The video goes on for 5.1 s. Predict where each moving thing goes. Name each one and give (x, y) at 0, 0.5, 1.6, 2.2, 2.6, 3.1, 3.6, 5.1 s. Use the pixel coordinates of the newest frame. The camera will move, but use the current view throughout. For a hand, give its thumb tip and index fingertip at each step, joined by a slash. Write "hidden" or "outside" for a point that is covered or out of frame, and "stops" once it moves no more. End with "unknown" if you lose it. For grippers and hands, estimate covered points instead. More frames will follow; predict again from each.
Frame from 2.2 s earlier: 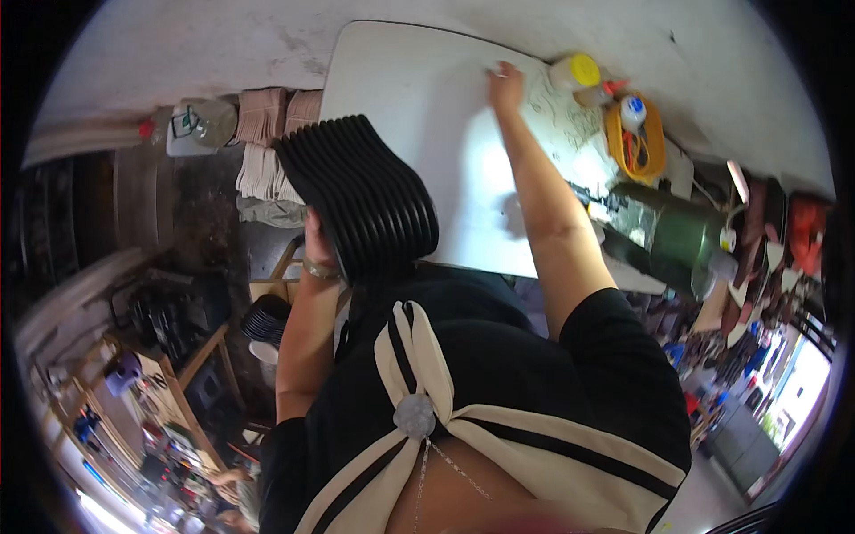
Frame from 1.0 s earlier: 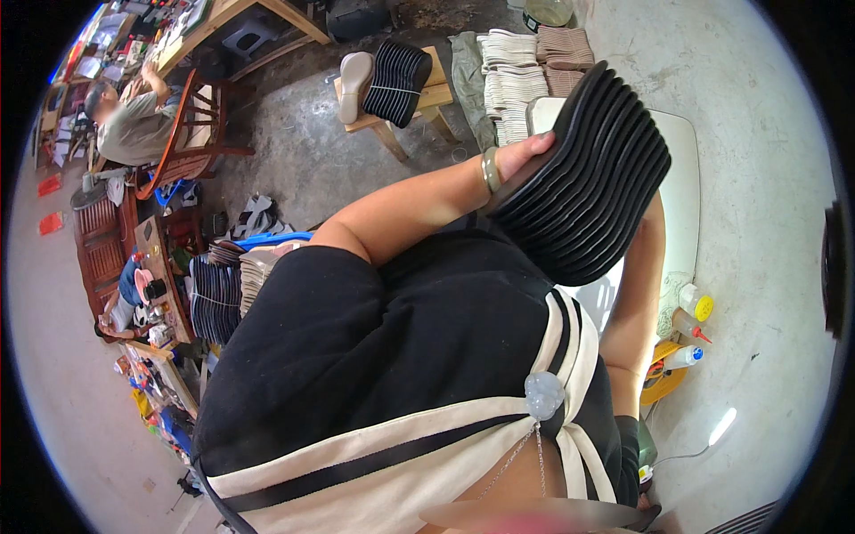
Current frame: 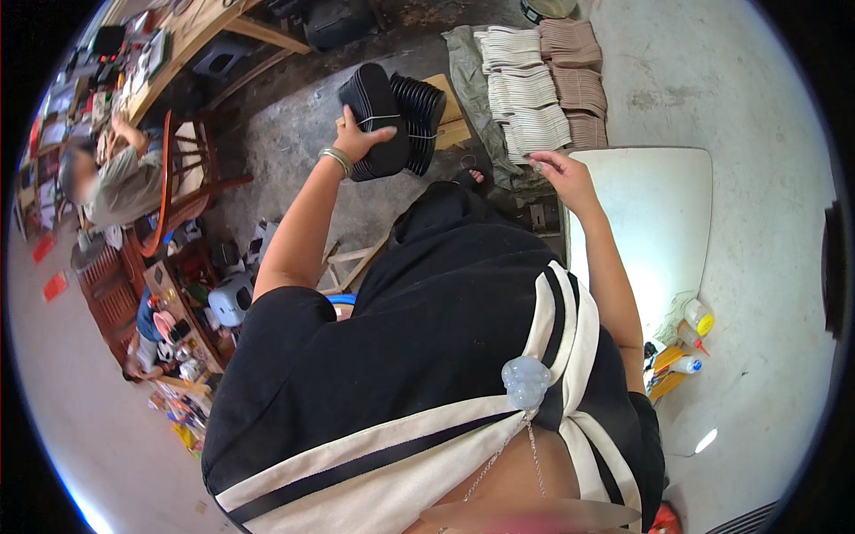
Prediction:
stack of black soles: (374, 120) (428, 128) hidden hidden hidden hidden hidden hidden
bundle of dark blue-edged pink insoles: hidden hidden (305, 412) (305, 412) (305, 412) (304, 420) (302, 389) (634, 275)
pale tie string: hidden hidden hidden (296, 429) (296, 429) (297, 431) (302, 393) (618, 260)
left hand: (391, 131)/(350, 110) (438, 130)/(429, 107) (475, 331)/(469, 334) (358, 395)/(360, 395) (350, 387)/(354, 379) (317, 435)/(323, 445) (311, 414)/(321, 435) (594, 212)/(593, 207)
right hand: (539, 166)/(534, 156) (561, 243)/(563, 234) (418, 349)/(418, 343) (321, 316)/(335, 306) (310, 312)/(315, 297) (284, 402)/(282, 400) (275, 397)/(279, 379) (646, 299)/(649, 316)

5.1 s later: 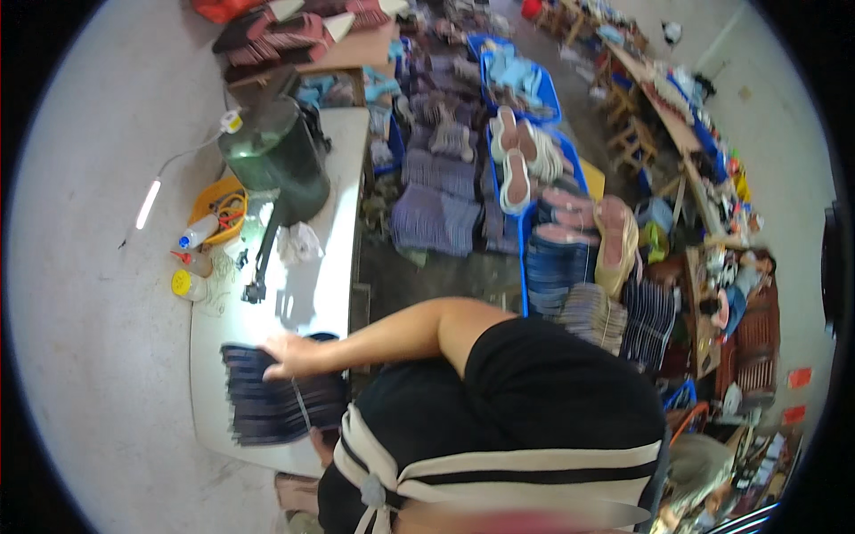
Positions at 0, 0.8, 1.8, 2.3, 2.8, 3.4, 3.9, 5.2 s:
bundle of dark blue-edged pink insoles: (283, 392) (279, 364) (253, 325) (264, 362) (237, 337) stops
pale tie string: (299, 400) (308, 368) (344, 376) (366, 380) hidden hidden hidden hidden
pink and black insole: hidden hidden hidden hidden (289, 419) (265, 319) (254, 289) (259, 322)
left hand: (317, 424)/(315, 417) (271, 380)/(245, 410) (302, 328)/(297, 325) (292, 423)/(284, 434) (290, 415)/(286, 436) (269, 328)/(270, 322) (248, 293)/(239, 300) (251, 281)/(247, 275)
right hand: (270, 379)/(259, 346) (319, 355)/(315, 354) (358, 377)/(351, 388) (367, 387)/(370, 394) (304, 293)/(294, 287) (275, 312)/(272, 316) (273, 283)/(253, 268) (257, 272)/(267, 285)

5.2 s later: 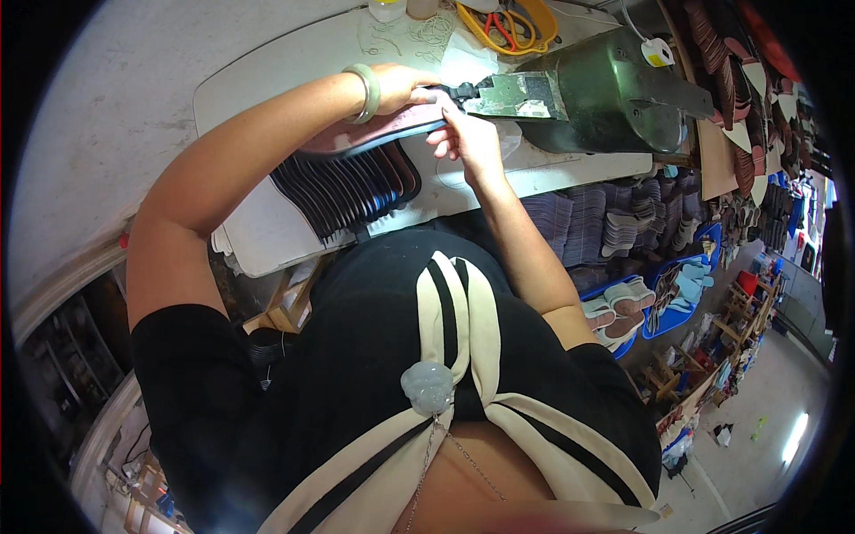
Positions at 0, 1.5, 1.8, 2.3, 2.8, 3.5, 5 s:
pink and black insole: (381, 129) (419, 102) (419, 107) (415, 108) (428, 144) (412, 107) (277, 74)
left hand: (432, 101)/(437, 85) (396, 38)/(367, 29) (425, 100)/(439, 75) (419, 99)/(412, 83) (432, 106)/(406, 85) (395, 70)/(366, 66) (309, 183)/(287, 169)
right hand: (448, 109)/(435, 125) (431, 141)/(418, 150) (437, 123)/(422, 135) (445, 114)/(427, 130) (429, 166)/(420, 154) (429, 150)/(418, 129) (429, 172)/(441, 153)

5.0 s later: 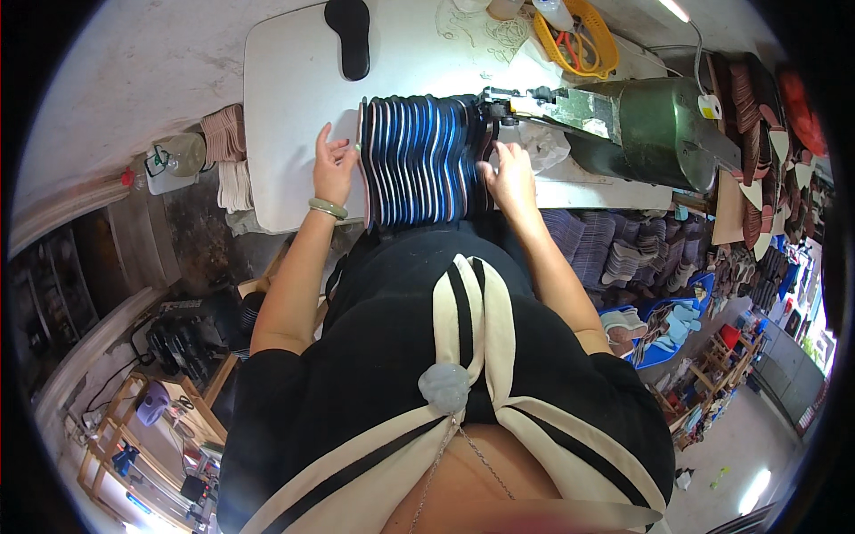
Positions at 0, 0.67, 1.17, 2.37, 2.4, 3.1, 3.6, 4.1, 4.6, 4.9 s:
bundle of dark blue-edged pink insoles: (421, 160) (489, 152) stops
pink and black insole: hidden (411, 132) (468, 111) (480, 90) (477, 92) (488, 164) (514, 132) (507, 100) (493, 96) (492, 98)
left hand: (355, 147)/(332, 128) (373, 123)/(361, 108) (476, 111)/(483, 105) (509, 91)/(516, 82) (507, 92)/(515, 84) (518, 103)/(512, 81) (517, 70)/(493, 52) (502, 28)/(487, 25) (501, 96)/(516, 78) (502, 93)/(506, 73)
right hand: (480, 164)/(494, 148) (421, 142)/(418, 139) (469, 162)/(503, 114) (515, 112)/(499, 124) (517, 113)/(501, 127) (513, 194)/(494, 183) (501, 187)/(488, 182) (500, 143)/(485, 145) (507, 119)/(491, 128) (518, 114)/(501, 130)

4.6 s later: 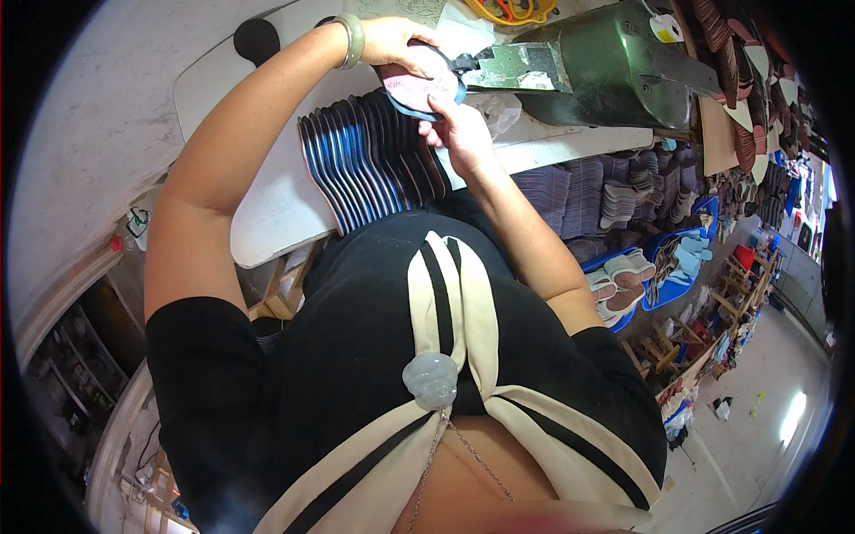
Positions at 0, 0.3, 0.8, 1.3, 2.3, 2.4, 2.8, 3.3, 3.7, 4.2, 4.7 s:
pink and black insole: (414, 77) (415, 80) (407, 124) (434, 103) (373, 149) (365, 160) (357, 197) (370, 215) (369, 222) (378, 233) (381, 239)
left hand: (422, 75)/(438, 50) (422, 72)/(424, 48) (425, 80)/(404, 57) (436, 60)/(394, 47) (394, 111)/(394, 68) (388, 129)/(385, 74) (382, 164)/(403, 125) (398, 170)/(411, 155) (398, 186)/(417, 159) (409, 199)/(425, 174) (423, 212)/(442, 191)
right hand: (434, 98)/(420, 111) (446, 89)/(433, 110) (454, 85)/(440, 103) (443, 133)/(433, 122) (421, 95)/(413, 65) (417, 102)/(407, 74) (423, 123)/(413, 111) (426, 150)/(422, 140) (442, 147)/(436, 125) (441, 164)/(444, 154) (452, 180)/(446, 164)

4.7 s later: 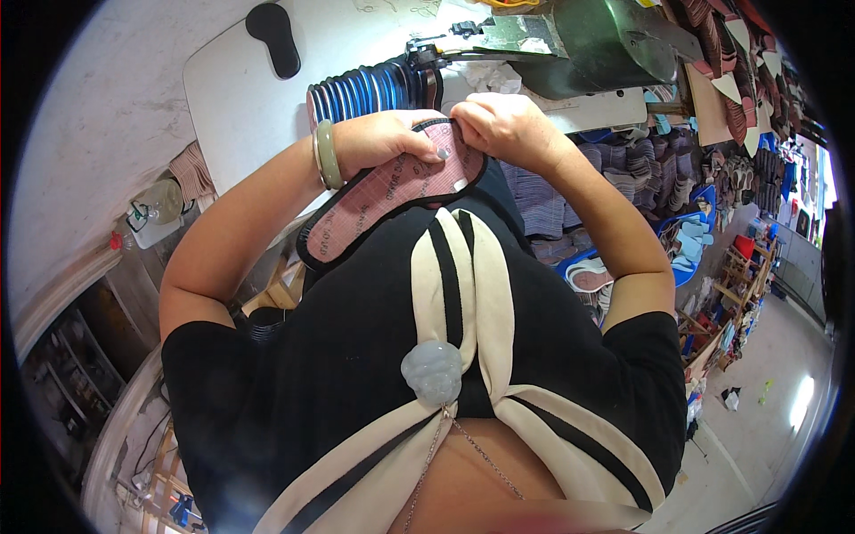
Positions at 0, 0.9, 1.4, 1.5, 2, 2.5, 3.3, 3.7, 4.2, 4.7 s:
pink and black insole: (393, 187) (397, 187) (395, 193) (396, 187) (396, 150) (418, 47) (403, 26) (392, 32) (405, 132) (403, 149)
left hand: (437, 152)/(453, 138) (439, 157)/(451, 162) (439, 163)/(448, 170) (440, 157)/(450, 163) (429, 141)/(446, 131) (440, 55)/(451, 26) (435, 18)/(439, 11) (410, 22)/outside (429, 76)/(427, 71) (423, 98)/(426, 91)
right hand: (462, 129)/(455, 115) (456, 125)/(454, 126) (455, 128)/(453, 131) (454, 127)/(452, 134) (475, 131)/(465, 146) (444, 76)/(432, 90) (448, 49)/(433, 68) (457, 52)/(458, 43) (465, 99)/(454, 80) (462, 111)/(451, 95)

